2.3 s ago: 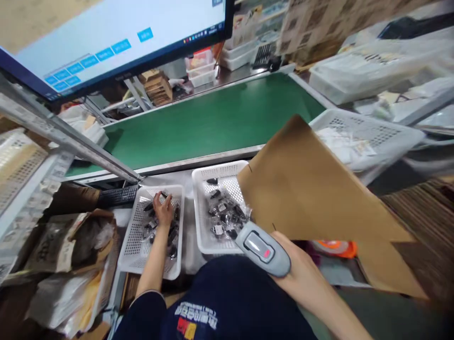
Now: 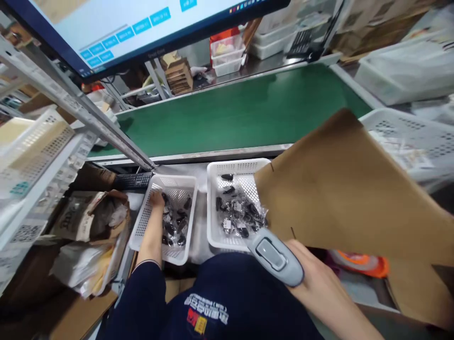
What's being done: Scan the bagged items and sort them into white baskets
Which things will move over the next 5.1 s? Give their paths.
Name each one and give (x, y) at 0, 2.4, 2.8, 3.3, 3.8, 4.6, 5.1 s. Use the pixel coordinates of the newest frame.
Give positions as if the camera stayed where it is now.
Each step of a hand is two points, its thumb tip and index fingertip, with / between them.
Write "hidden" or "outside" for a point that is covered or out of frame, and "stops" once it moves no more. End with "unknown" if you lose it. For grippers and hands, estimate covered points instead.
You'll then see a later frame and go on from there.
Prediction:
gray handheld barcode scanner: (275, 257) (252, 232) (265, 234) (276, 246) (263, 238) (293, 250) (273, 235)
bagged black part: hidden (209, 192) (234, 204) hidden hidden hidden hidden
left hand: (161, 196)/(163, 195) (206, 186)/(205, 185) (233, 195)/(231, 192) (166, 205)/(161, 202) unknown
right hand: (280, 268)/(274, 256) (260, 246)/(253, 232) (276, 251)/(271, 236) (282, 255)/(277, 247) (271, 249)/(260, 234) (292, 257)/(289, 248) (278, 254)/(282, 243)

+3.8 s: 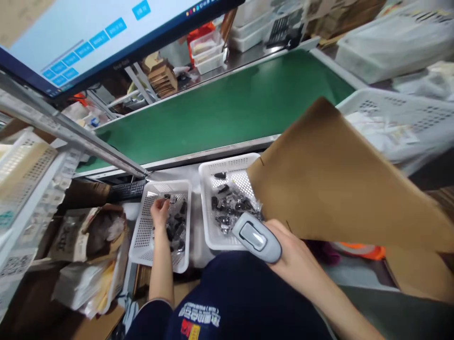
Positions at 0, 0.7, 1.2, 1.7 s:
gray handheld barcode scanner: (257, 238) (287, 247) (266, 234) (266, 229)
right hand: (265, 248)/(253, 234) (286, 255)/(283, 245) (272, 253)/(275, 241) (272, 247)/(266, 230)

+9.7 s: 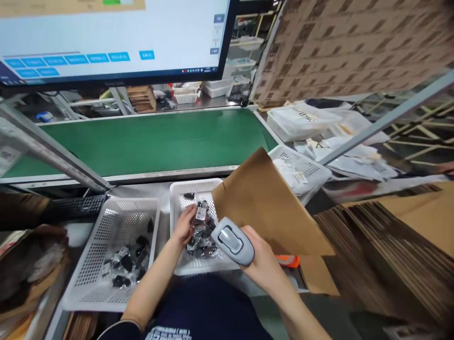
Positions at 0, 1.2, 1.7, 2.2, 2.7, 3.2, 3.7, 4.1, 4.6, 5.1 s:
gray handheld barcode scanner: (233, 242) (221, 262) (213, 248) (241, 271) (221, 260) (228, 257) (232, 269) (213, 259) (215, 245) (243, 264)
bagged black part: hidden (142, 223) (182, 220) hidden hidden hidden hidden hidden hidden hidden
bagged black part: hidden hidden hidden hidden (155, 213) (190, 223) hidden hidden hidden hidden
bagged black part: hidden hidden hidden hidden hidden hidden hidden (140, 219) (185, 224) hidden
left hand: (199, 206)/(199, 210) (149, 222)/(148, 220) (179, 221)/(181, 216) (147, 231)/(152, 223) (152, 211)/(156, 213) (189, 221)/(194, 220) (137, 251)/(136, 244) (140, 225)/(137, 226) (179, 228)/(183, 228) (156, 230)/(157, 223)
right hand: (240, 253)/(235, 246) (226, 270)/(219, 261) (220, 259)/(212, 243) (236, 280)/(234, 265) (224, 272)/(220, 263) (229, 268)/(230, 260) (225, 278)/(225, 265) (217, 268)/(213, 261) (220, 256)/(212, 242) (234, 273)/(235, 259)

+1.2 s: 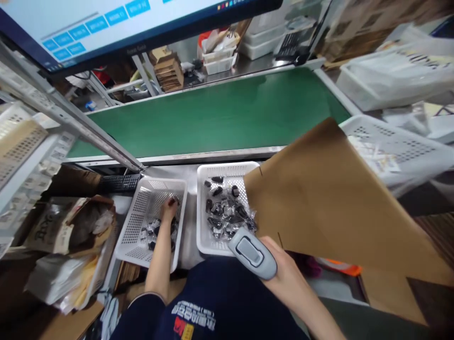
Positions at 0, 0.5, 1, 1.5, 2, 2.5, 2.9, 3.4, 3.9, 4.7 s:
gray handheld barcode scanner: (253, 254) (245, 239) (278, 268) (253, 253) (263, 251) (265, 263) (244, 250) (247, 236) (281, 262) (232, 244)
bagged black part: (172, 202) (210, 204) hidden hidden hidden hidden hidden hidden hidden hidden
bagged black part: hidden hidden hidden (183, 194) (219, 208) hidden hidden hidden hidden hidden
bagged black part: hidden hidden hidden hidden hidden hidden (170, 199) (214, 209) hidden hidden
left hand: (177, 201)/(176, 199) (207, 205)/(209, 200) (176, 210)/(180, 203) (180, 193)/(184, 194) (218, 206)/(223, 206) (168, 225)/(167, 219) (169, 204)/(166, 204) (207, 213)/(211, 212) (184, 211)/(185, 204) (169, 207)/(168, 211)
right hand: (259, 264)/(251, 253) (252, 252)/(243, 233) (269, 276)/(269, 260) (257, 266)/(252, 256) (264, 263)/(265, 255) (256, 270)/(257, 257) (248, 259)/(244, 251) (253, 249)/(244, 232) (268, 268)/(271, 254) (239, 256)/(240, 250)

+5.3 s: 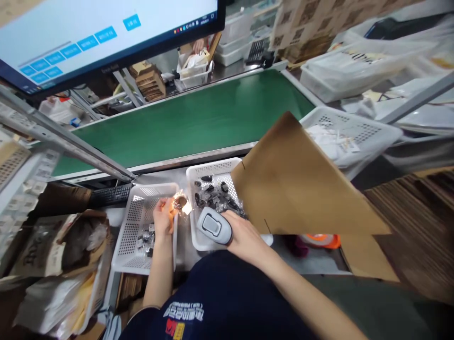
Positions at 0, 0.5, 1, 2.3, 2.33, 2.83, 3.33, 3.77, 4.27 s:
gray handheld barcode scanner: (215, 226) (264, 249) (257, 246) (265, 241) (263, 240) (222, 228) (256, 243) (236, 239) (226, 237)
bagged black part: (180, 203) (205, 213) hidden hidden hidden hidden hidden hidden hidden
bagged black part: hidden hidden hidden (150, 230) (151, 228) (192, 202) hidden hidden hidden
left hand: (172, 198)/(168, 204) (196, 203)/(198, 207) (170, 201)/(168, 200) (152, 227)/(149, 229) (152, 227)/(149, 230) (185, 203)/(184, 204) (177, 213)/(177, 207) (160, 213)/(158, 211) unknown
right hand: (223, 237)/(218, 227) (255, 256)/(254, 239) (248, 253)/(250, 243) (254, 247)/(255, 236) (254, 247)/(255, 236) (232, 238)/(223, 226) (251, 251)/(252, 243) (237, 247)/(238, 243) (236, 246)/(225, 231)

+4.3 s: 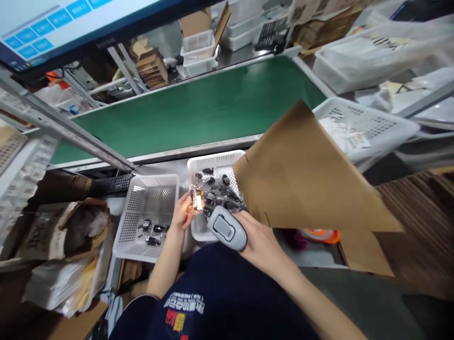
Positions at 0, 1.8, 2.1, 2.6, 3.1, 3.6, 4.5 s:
gray handheld barcode scanner: (227, 229) hidden (246, 235) (226, 226) (260, 243) (242, 232) (292, 248)
bagged black part: hidden hidden (144, 212) (199, 198) hidden hidden hidden

